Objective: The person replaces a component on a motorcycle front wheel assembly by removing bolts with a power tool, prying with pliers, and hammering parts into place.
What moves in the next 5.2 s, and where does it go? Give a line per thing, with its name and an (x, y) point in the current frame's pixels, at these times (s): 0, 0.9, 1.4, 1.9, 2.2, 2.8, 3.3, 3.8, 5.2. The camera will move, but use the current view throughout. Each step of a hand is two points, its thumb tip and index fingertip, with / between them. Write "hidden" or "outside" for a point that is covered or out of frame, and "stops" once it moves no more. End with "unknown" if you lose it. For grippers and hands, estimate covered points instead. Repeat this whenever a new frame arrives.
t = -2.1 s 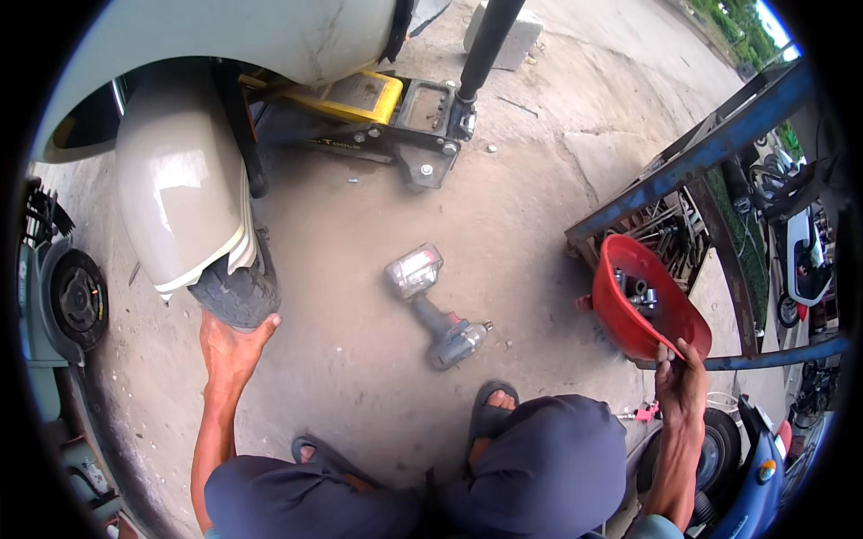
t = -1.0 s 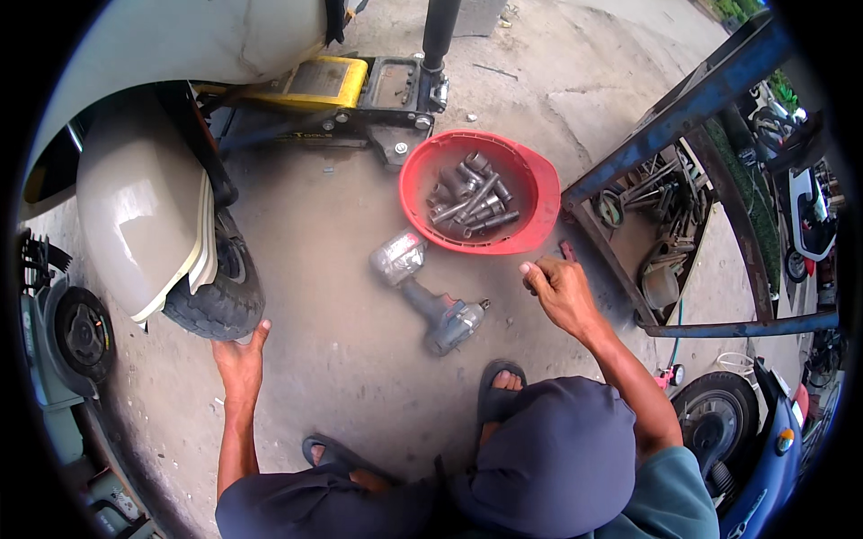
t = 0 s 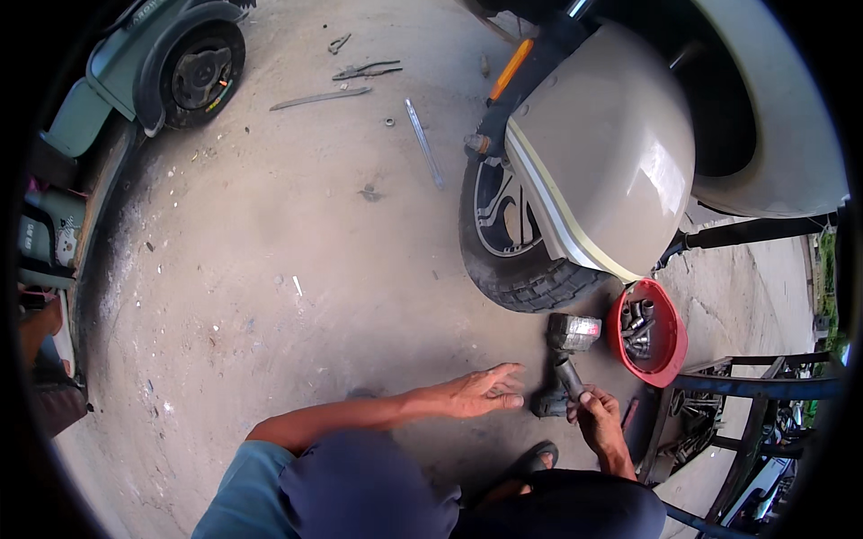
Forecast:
cordless impact wrench: (561, 356) (561, 356) (561, 356) (561, 356) (561, 356) (561, 356) (561, 356) (561, 356) (550, 372)
deep steel socket: (569, 377) (458, 144) (447, 346) (668, 334) hidden hidden hidden hidden hidden
long dark impact socket: hidden hidden hidden hidden hidden hidden (661, 345) (491, 374) (450, 134)
left hand: (521, 395)/(521, 377) (440, 148)/(449, 126) (446, 360)/(443, 345) (488, 379)/(496, 367) (479, 383)/(484, 367) (462, 371)/(461, 365) (477, 385)/(476, 374) (493, 392)/(491, 369) (459, 375)/(468, 347)
right hand: (584, 396)/(573, 392) (544, 384)/(551, 372) (541, 383)/(522, 372) (662, 337)/(673, 317) (630, 345)/(640, 331) (637, 325)/(633, 323) (655, 353)/(660, 344) (573, 383)/(584, 356) (540, 384)/(575, 348)

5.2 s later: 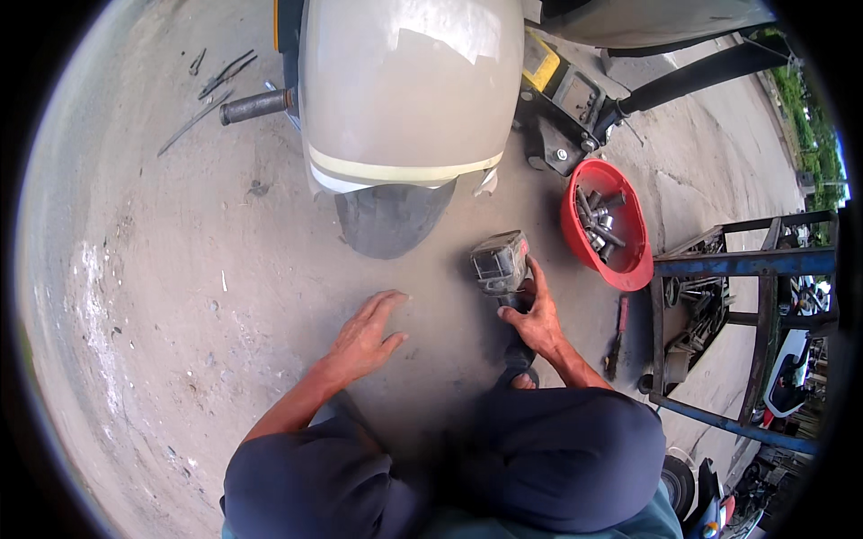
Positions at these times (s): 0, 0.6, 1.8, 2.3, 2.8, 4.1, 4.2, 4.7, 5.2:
cordless impact wrench: (510, 299) (421, 324) (190, 197) (199, 157) (213, 127) (199, 157) (195, 171) (200, 194) (195, 206)
long dark impact socket: (255, 106) (255, 106) (255, 106) (270, 104) (303, 99) (268, 111) (257, 112) (248, 106) (246, 112)
scooter front wheel: (391, 216) (391, 216) (370, 161) (394, 154) (411, 158) (400, 150) (397, 147) (375, 156) (390, 160)
left hand: (404, 335)/(404, 302) (440, 341)/(450, 326) (204, 195)/(209, 169) (235, 169)/(231, 151) (240, 106)/(225, 93) (228, 161)/(217, 148) (226, 169)/(212, 167) (224, 153)/(226, 170) (227, 165)/(226, 184)
right hand: (503, 316)/(533, 264) (464, 304)/(448, 287) (423, 273)/(442, 207) (451, 287)/(464, 223) (458, 296)/(470, 238) (454, 274)/(470, 198) (451, 267)/(469, 191) (420, 255)/(455, 170) (441, 288)/(478, 237)

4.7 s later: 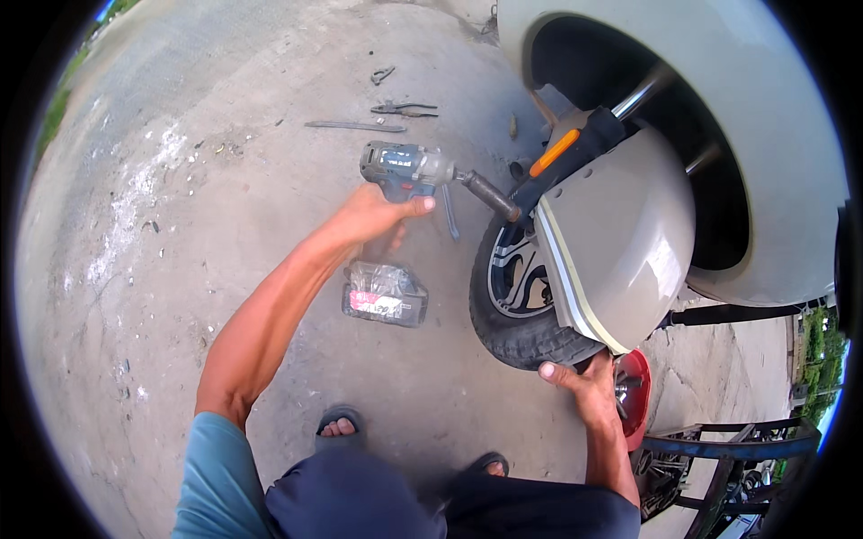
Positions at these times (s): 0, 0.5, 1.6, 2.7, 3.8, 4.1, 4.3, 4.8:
cordless impact wrench: (394, 218) (387, 227) (385, 234) (389, 213) (364, 193) (369, 178) (334, 160) (307, 137)
long dark impact socket: (491, 195) (493, 202) (451, 260) (483, 204) (463, 202) (467, 192) (472, 190) (482, 187)
scooter front wheel: (523, 283) (527, 291) (525, 339) stops
left hand: (435, 205)/(412, 212) (436, 219)/(410, 225) (359, 233)/(347, 202) (413, 212)/(401, 200) (407, 203)/(396, 186) (411, 189)/(399, 170) (372, 185)/(358, 166) (344, 183)/(334, 159)
right hand: (540, 373)/(574, 325) (539, 399)/(565, 374) (405, 263)/(426, 247) (551, 421)/(545, 394) (548, 439)/(558, 420) (555, 436)/(566, 418) (538, 420)/(551, 400) (540, 410)/(554, 389)

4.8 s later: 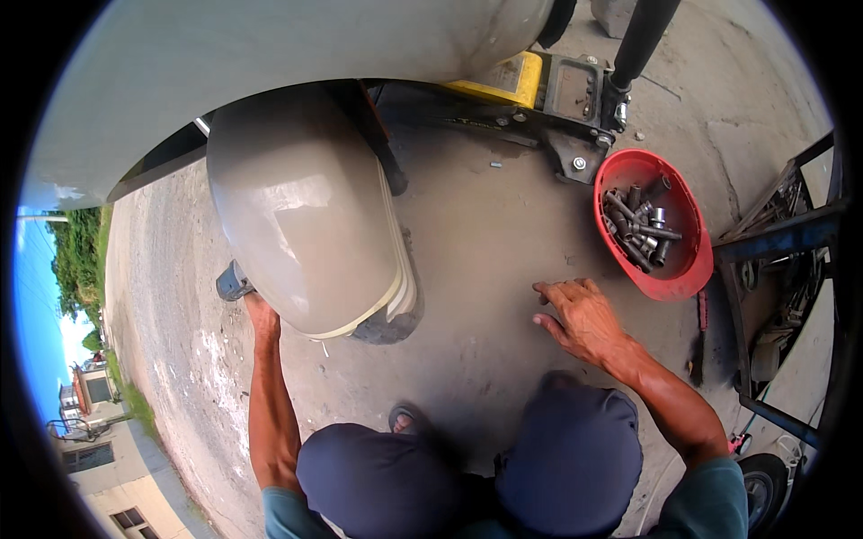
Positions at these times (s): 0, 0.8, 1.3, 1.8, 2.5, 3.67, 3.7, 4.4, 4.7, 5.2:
cordless impact wrench: (235, 283) (328, 190) (328, 190) (328, 190) (328, 190) (328, 190) (328, 190) (328, 190) (301, 248) (292, 295)
long dark impact socket: (299, 216) (296, 206) (296, 206) (296, 206) (296, 206) (296, 206) (296, 206) (296, 206) (309, 226) (279, 251)
dark metal pliers: (277, 179) (277, 179) (287, 180) (291, 214) (408, 375) (422, 245) (422, 241) hidden hidden hidden
scooter front wheel: (395, 313) (395, 313) (395, 313) (395, 313) (395, 313) (361, 299) (363, 298) (442, 273) stops
flat steel tire lever: (270, 220) (270, 220) (270, 220) (264, 225) (251, 239) stops
left hand: (273, 282)/(261, 272) (291, 216)/(279, 208) (292, 192)/(287, 191) (307, 228)/(298, 224) (390, 368)/(401, 359) (364, 340)/(333, 310) (367, 340)/(333, 308) (348, 320)/(318, 304) (307, 271)/(297, 247) (293, 300)/(298, 286)
right hand: (542, 320)/(543, 288) (658, 353)/(671, 332) (690, 392)/(702, 376) (685, 413)/(698, 391) (450, 389)/(450, 364) (429, 280)/(443, 236) (428, 278)/(443, 233) (452, 240)/(461, 230) (468, 233)/(470, 225) (505, 265)/(509, 245)

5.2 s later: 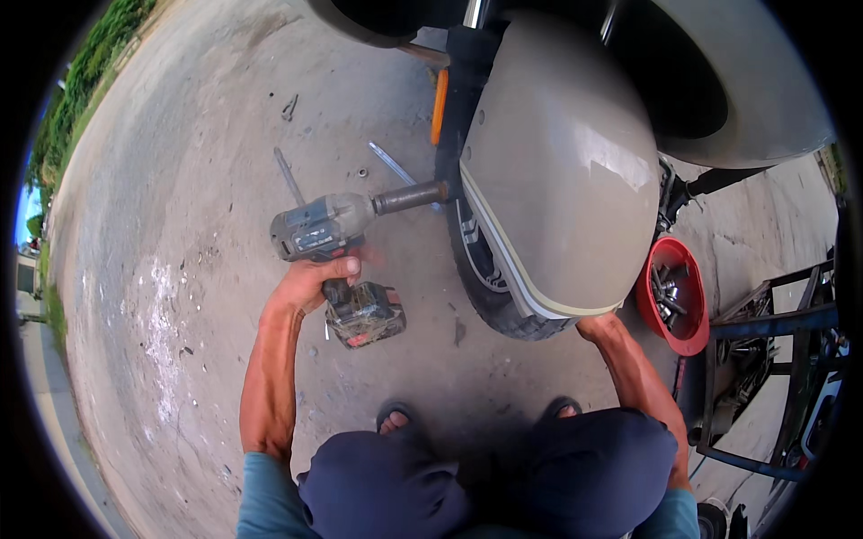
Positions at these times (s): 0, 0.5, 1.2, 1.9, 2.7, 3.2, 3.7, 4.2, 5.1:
cordless impact wrench: (333, 259) (323, 249) (320, 245) (317, 245) (308, 295) (296, 295) stops
long dark impact socket: (410, 197) (408, 195) (405, 195) (403, 194) (328, 240) (321, 244) stops
dark metal pliers: hidden hidden hidden hidden hidden (532, 352) (512, 359) (453, 335) (423, 191)
small axle nut: hidden hidden hidden hidden (469, 184) (440, 186) (389, 215) hidden hidden
left hand: (358, 263)/(360, 250) (349, 252)/(343, 240) (344, 248)/(339, 233) (341, 248)/(338, 233) (307, 265)/(312, 268) (430, 208)/(422, 178) (385, 209)/(376, 226) (483, 353)/(492, 346) (426, 241)/(415, 228)
right hand: (560, 294)/(561, 278) (554, 298)/(552, 281) (554, 302)/(552, 285) (555, 299)/(553, 281) (584, 294)/(581, 280) (527, 352)/(526, 357) (516, 375)/(518, 370) (475, 388)/(471, 334) (536, 338)/(523, 337)

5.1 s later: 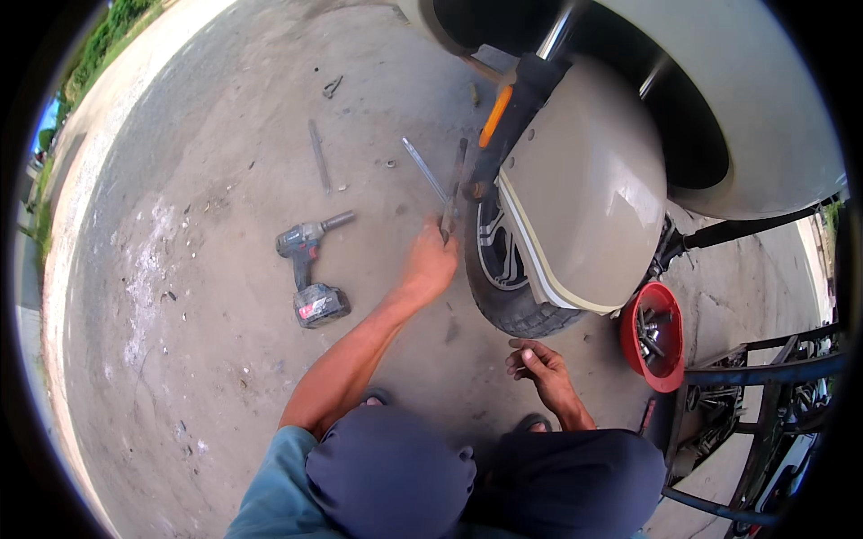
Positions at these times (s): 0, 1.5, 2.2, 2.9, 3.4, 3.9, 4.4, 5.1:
dark metal pliers: (453, 191) (432, 308) (432, 308) (432, 308) (432, 308) (432, 308) (432, 308) hidden
scooter front wheel: (507, 259) (512, 277) (511, 275) (468, 267) (480, 276) (503, 291) (455, 279) (518, 311)
left hand: (446, 236)/(438, 223) (467, 198)/(464, 182) (424, 223)/(415, 197) (461, 287)/(390, 212) (485, 284)/(421, 213) (498, 324)/(486, 256) (441, 315)/(438, 289) (497, 339)/(498, 299)
right hand: (527, 350)/(513, 348) (515, 347)/(557, 297) (508, 357)/(538, 310) (496, 352)/(506, 316) (505, 350)/(515, 318) (518, 352)/(541, 303) (509, 357)/(530, 316) (503, 343)/(530, 292)

